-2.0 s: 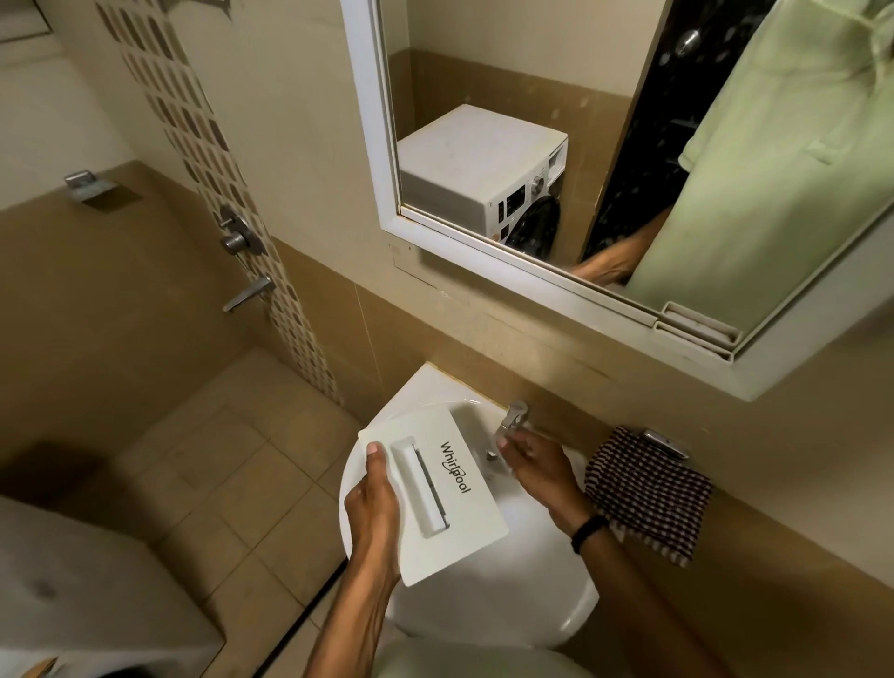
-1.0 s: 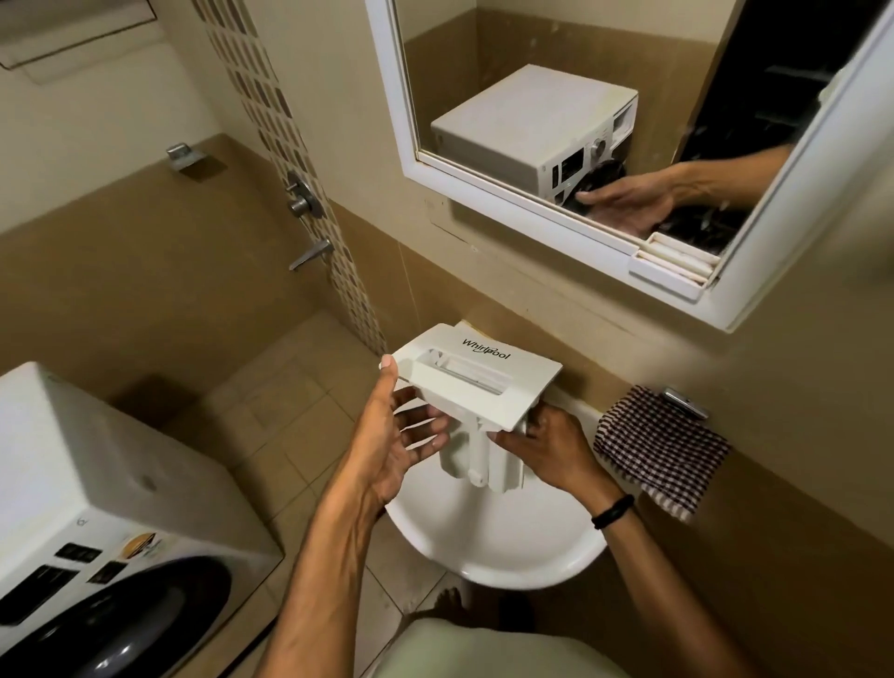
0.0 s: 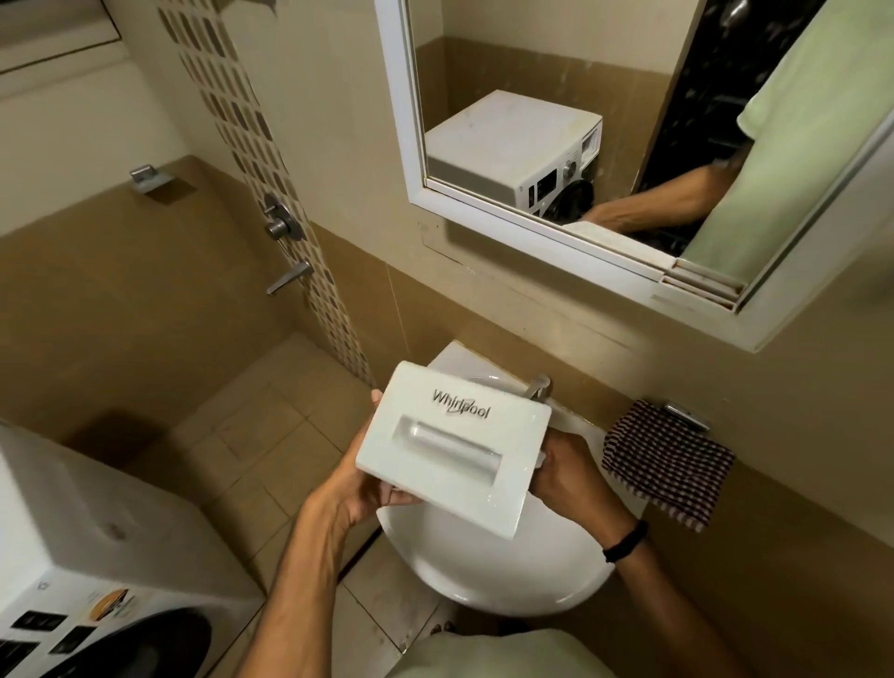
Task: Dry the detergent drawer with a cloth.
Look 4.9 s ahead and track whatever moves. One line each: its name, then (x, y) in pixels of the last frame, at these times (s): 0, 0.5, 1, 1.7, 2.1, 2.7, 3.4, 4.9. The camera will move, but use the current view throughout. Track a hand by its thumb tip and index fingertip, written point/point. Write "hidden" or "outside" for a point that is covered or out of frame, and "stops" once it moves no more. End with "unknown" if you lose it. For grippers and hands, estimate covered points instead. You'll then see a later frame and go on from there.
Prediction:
white detergent drawer: (455, 447) (453, 430) (469, 443) (467, 444) (474, 438) (480, 458) (483, 463) (376, 523)
checkered cloth: (668, 461) (668, 461) (668, 461) (668, 461) (668, 461) (668, 461) (660, 455) (554, 446)
left hand: (381, 390)/(433, 431) (442, 463)/(438, 435) (431, 427)/(433, 417) (448, 475)/(421, 457) (444, 461)/(438, 446) (402, 450)/(423, 485) (421, 458)/(435, 497) (303, 541)/(331, 567)
right hand: (511, 465)/(504, 456) (509, 442)/(516, 368) (497, 473)/(496, 469) (503, 476)/(502, 431) (499, 455)/(507, 432) (604, 461)/(614, 456) (687, 464)/(694, 462) (593, 437)/(569, 419)

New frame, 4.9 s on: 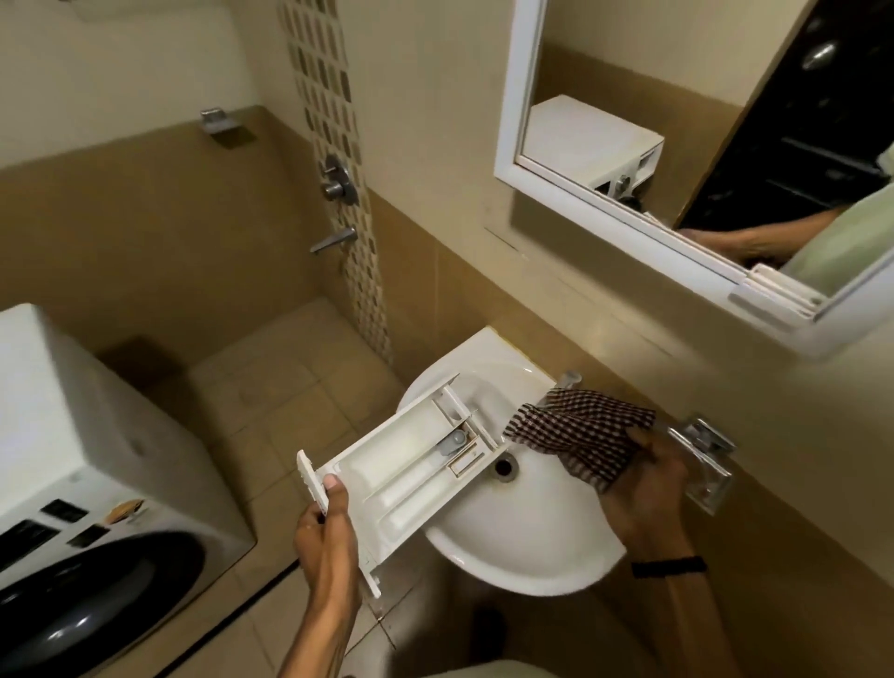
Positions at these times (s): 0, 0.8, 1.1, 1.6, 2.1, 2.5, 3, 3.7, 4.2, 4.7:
white detergent drawer: (402, 472) outside outside outside outside outside outside outside outside outside
checkered cloth: (584, 431) (6, 537) outside outside outside outside outside outside outside outside
left hand: (334, 474)/(353, 504) outside outside outside outside outside outside outside outside outside
right hand: (625, 427)/(601, 409) outside/(30, 499) outside outside outside outside outside outside outside outside

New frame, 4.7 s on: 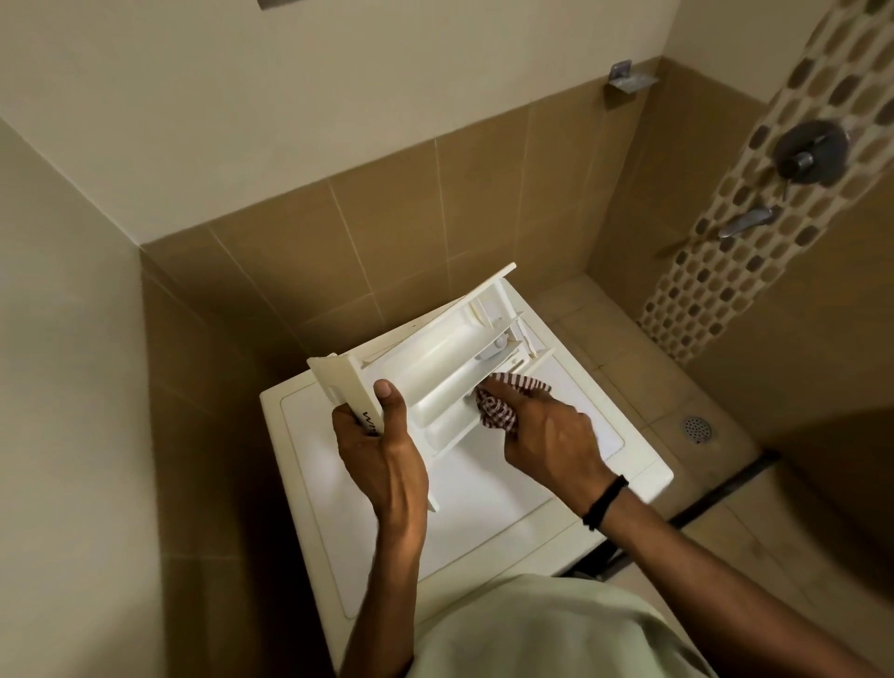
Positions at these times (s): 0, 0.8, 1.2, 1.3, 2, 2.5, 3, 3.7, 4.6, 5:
white detergent drawer: (436, 377) (438, 389) (441, 390) (436, 392) (438, 383) (436, 368) (447, 365) (449, 386) (423, 382) (429, 399)
checkered cloth: (506, 398) (515, 402) (556, 363) (531, 395) (537, 407) (473, 433) (474, 441) (491, 412) (562, 438) (474, 436)
left hand: (385, 384)/(375, 398) (367, 394)/(383, 418) (369, 395)/(383, 416) (370, 395)/(384, 420) (376, 403)/(382, 422) (397, 400)/(376, 399) (405, 398)/(388, 397) (413, 440)/(393, 418) (380, 429)/(374, 425) (405, 435)/(382, 419)
right hand: (512, 433)/(479, 379) (525, 426)/(496, 378) (546, 391)/(542, 347) (527, 423)/(513, 380) (532, 395)/(528, 382) (460, 441)/(448, 422) (485, 431)/(474, 406) (488, 424)/(489, 402) (563, 461)/(552, 444) (497, 472)/(459, 427)

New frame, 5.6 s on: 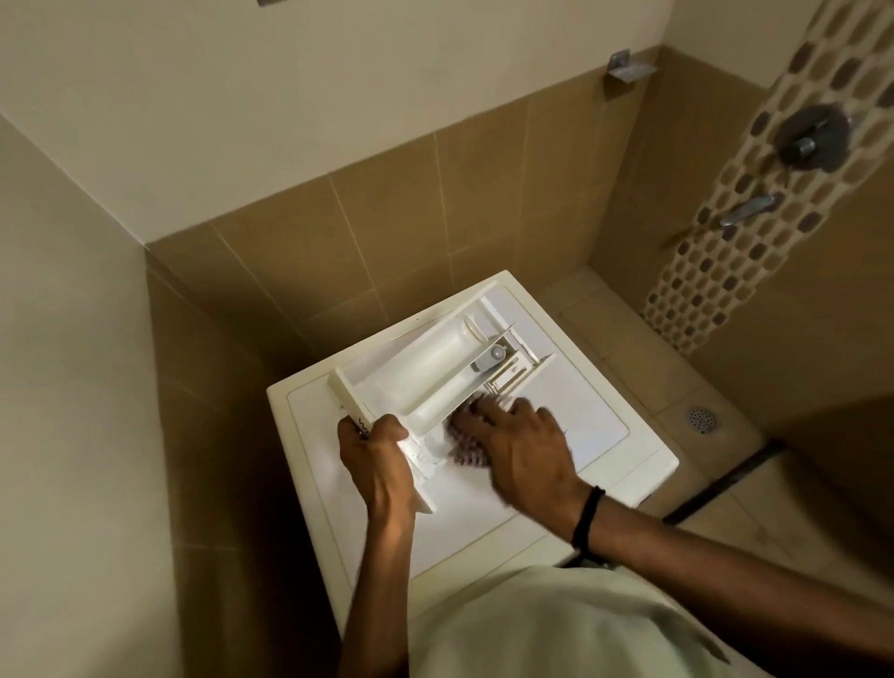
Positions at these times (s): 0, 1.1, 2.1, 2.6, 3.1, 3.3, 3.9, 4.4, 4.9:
white detergent drawer: (436, 391) (432, 395) (435, 391) (445, 387) (450, 392) (437, 390) (427, 394) (432, 403) (423, 407)
checkered cloth: (471, 433) (480, 423) (448, 459) (508, 435) (436, 437) (440, 439) (478, 412) (452, 446) (458, 420)
left hand: (409, 427)/(388, 411) (418, 431)/(389, 411) (407, 431)/(386, 418) (399, 425)/(384, 414) (368, 388)/(384, 402) (357, 384)/(368, 400) (387, 400)/(356, 391) (388, 403)/(362, 397) (376, 405)/(358, 402)
right hand: (505, 447)/(471, 413) (515, 437)/(480, 407) (465, 491)/(431, 443) (525, 440)/(492, 381) (461, 460)/(410, 408) (458, 468)/(422, 407) (482, 436)/(466, 384) (477, 469)/(426, 433) (488, 439)/(447, 404)

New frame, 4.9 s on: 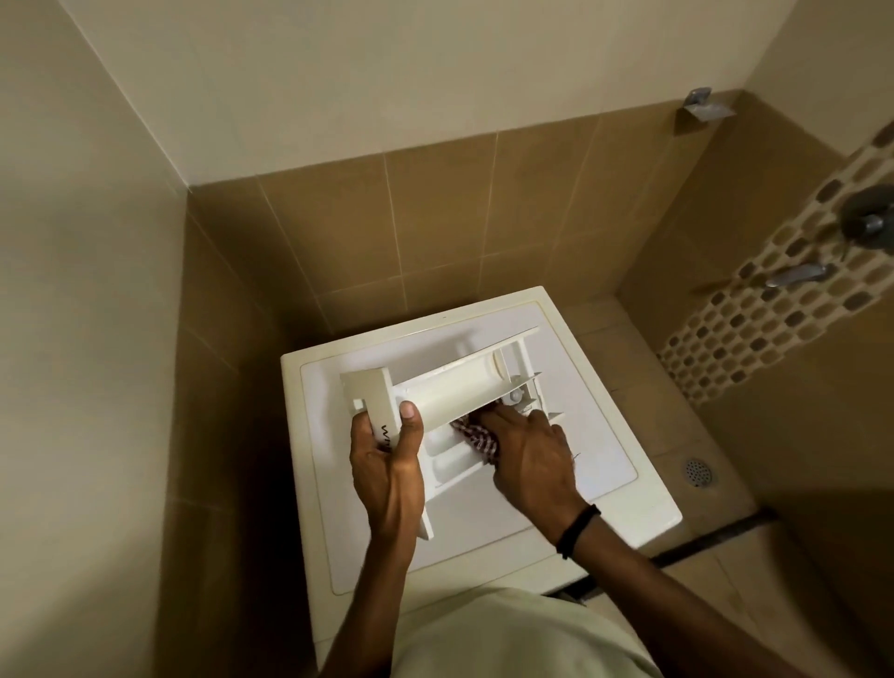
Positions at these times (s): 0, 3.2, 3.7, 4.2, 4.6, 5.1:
white detergent drawer: (450, 417) hidden hidden (479, 410) (465, 411) (461, 428)
checkered cloth: (478, 435) hidden hidden (468, 462) (585, 407) (524, 435)

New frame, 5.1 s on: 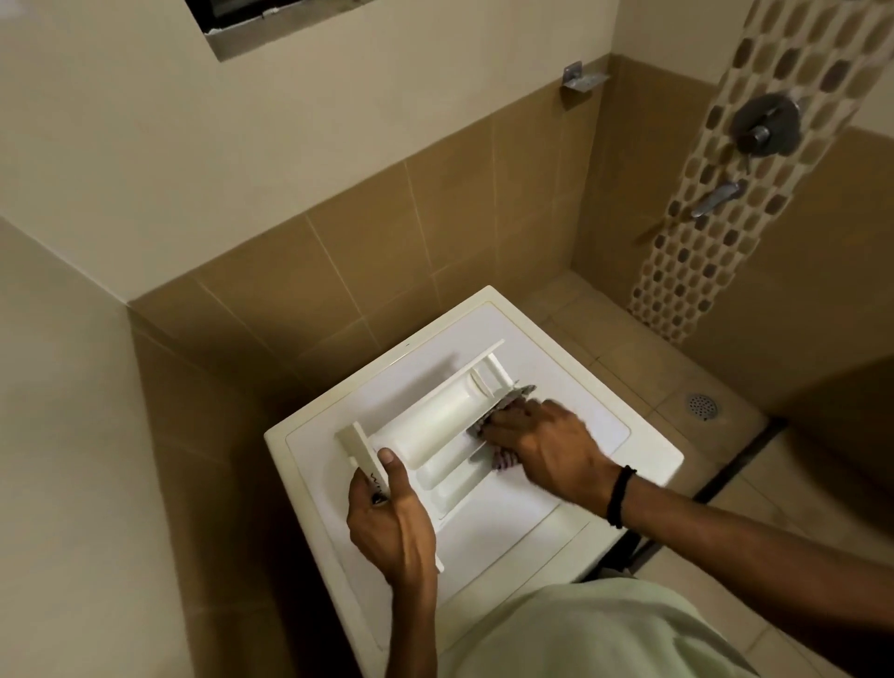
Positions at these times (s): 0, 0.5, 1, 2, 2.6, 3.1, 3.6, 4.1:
white detergent drawer: (439, 445) (449, 440) (441, 429) (452, 430) (457, 444) (470, 441) (449, 439) (445, 437)
checkered cloth: (503, 431) (516, 413) (468, 426) (529, 414) (443, 486) (447, 488) (517, 473) (478, 431)
left hand: (385, 455)/(388, 464) (379, 452)/(399, 491) (379, 449)/(395, 473) (391, 433)/(400, 447) (385, 426)/(396, 444) (401, 425)/(413, 443) (390, 441)/(371, 422) (415, 447)/(373, 428)
right hand: (528, 446)/(486, 431) (536, 423)/(508, 399) (486, 440)/(485, 419) (522, 403)/(508, 384) (451, 522)/(406, 498) (464, 506)/(419, 467) (523, 446)/(500, 438) (497, 465)/(466, 403)

